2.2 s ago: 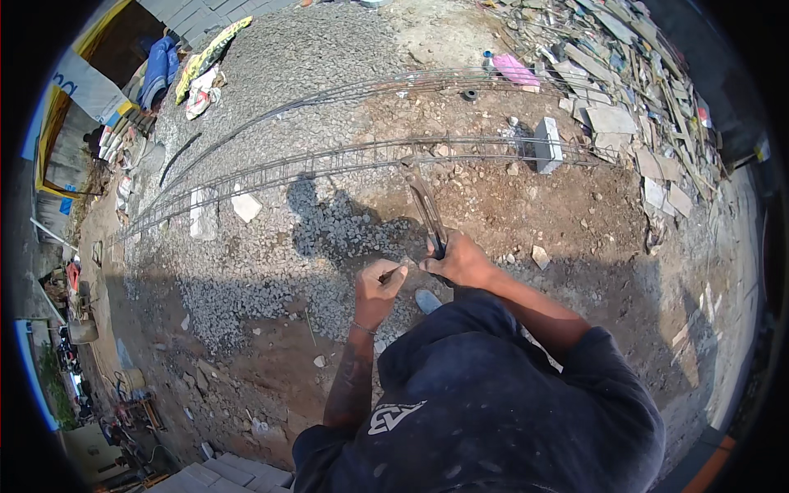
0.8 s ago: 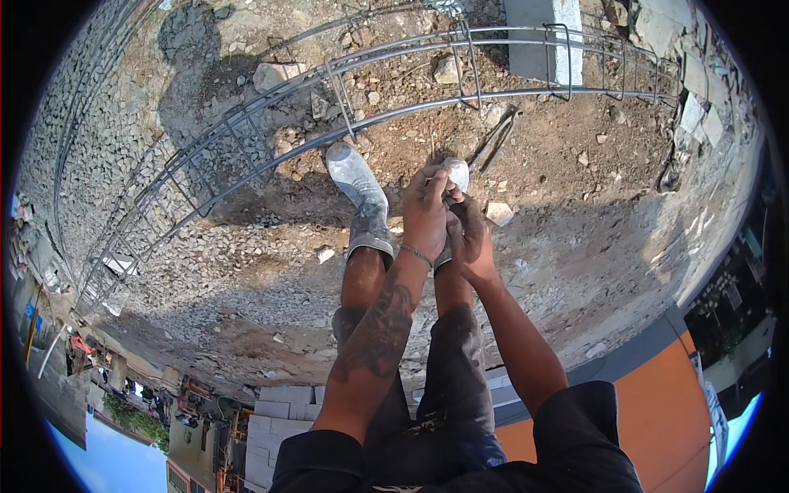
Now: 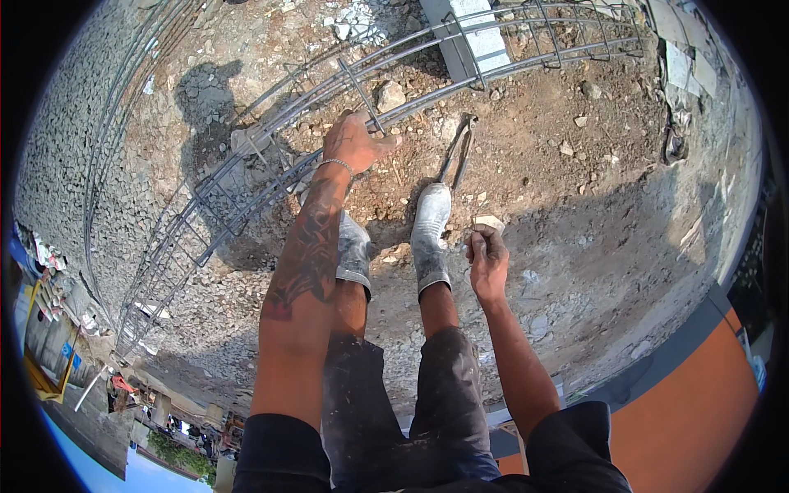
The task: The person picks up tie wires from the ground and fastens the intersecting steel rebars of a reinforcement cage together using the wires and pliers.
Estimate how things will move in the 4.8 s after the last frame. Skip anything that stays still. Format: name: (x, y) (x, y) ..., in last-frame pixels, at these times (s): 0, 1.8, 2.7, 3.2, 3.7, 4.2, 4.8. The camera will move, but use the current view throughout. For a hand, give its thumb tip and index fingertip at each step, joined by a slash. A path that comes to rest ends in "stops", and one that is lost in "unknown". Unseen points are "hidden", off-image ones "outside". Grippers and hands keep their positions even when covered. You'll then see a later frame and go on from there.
bundle of thin tie wires: hidden (369, 142) (380, 137) (369, 125) (376, 137) (426, 175) (438, 141)
left hand: (400, 143)/(370, 131) (388, 144)/(380, 149) (383, 141)/(373, 147) (381, 126)/(381, 127) (384, 127)/(383, 123) (405, 158)/(401, 136) (432, 142)/(425, 129)
right hand: (478, 236)/(473, 231) (406, 136)/(398, 136) (393, 123)/(397, 133) (389, 136)/(392, 137) (396, 136)/(399, 133) (405, 144)/(404, 157) (494, 144)/(502, 147)

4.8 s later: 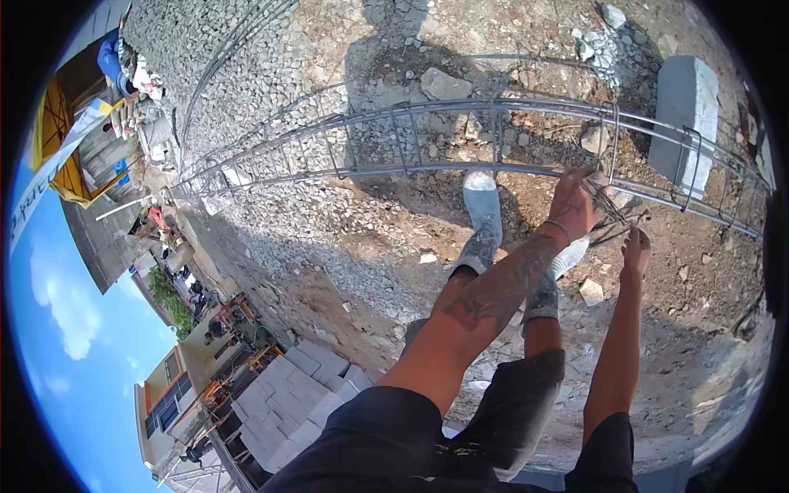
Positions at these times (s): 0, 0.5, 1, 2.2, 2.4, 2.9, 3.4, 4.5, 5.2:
long steel pliers: (615, 230) hidden hidden (597, 262) (583, 272) (587, 247) (548, 230) hidden hidden
bundle of thin tie wires: (605, 203) hidden hidden hidden (586, 184) (579, 203) (591, 203) hidden hidden
left hand: (599, 200)/(601, 185) (472, 175)/(463, 165) (513, 167)/(505, 160) (615, 176)/(607, 170) (584, 180)/(577, 175) (577, 195)/(580, 185) (585, 196)/(584, 185) outside (508, 368)/(505, 353)
right hand: (632, 226)/(633, 230) (506, 197)/(511, 197) (568, 214)/(569, 214) (616, 258)/(611, 259) (593, 289)/(585, 291) (588, 275)/(572, 275) (585, 250)/(572, 253) (530, 89)/(528, 99) (575, 200)/(577, 193)

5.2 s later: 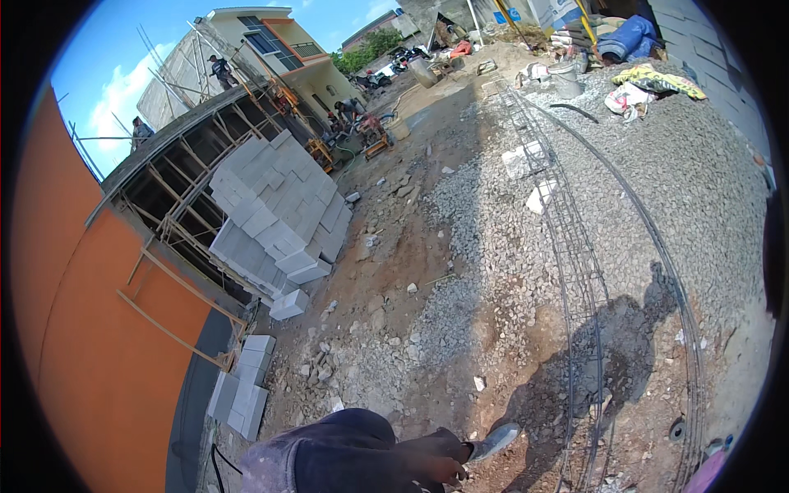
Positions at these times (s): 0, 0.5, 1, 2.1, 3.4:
bundle of thin tie wires: hidden (551, 466) (531, 473) hidden hidden
left hand: (447, 475)/(449, 469) (551, 470)/(549, 464) (531, 472)/(530, 472) (530, 446)/(528, 444) (357, 481)/(348, 479)
right hand: (500, 476)/(499, 476) outside (504, 486)/(497, 481) (513, 471)/(512, 475) (512, 472)/(514, 477)

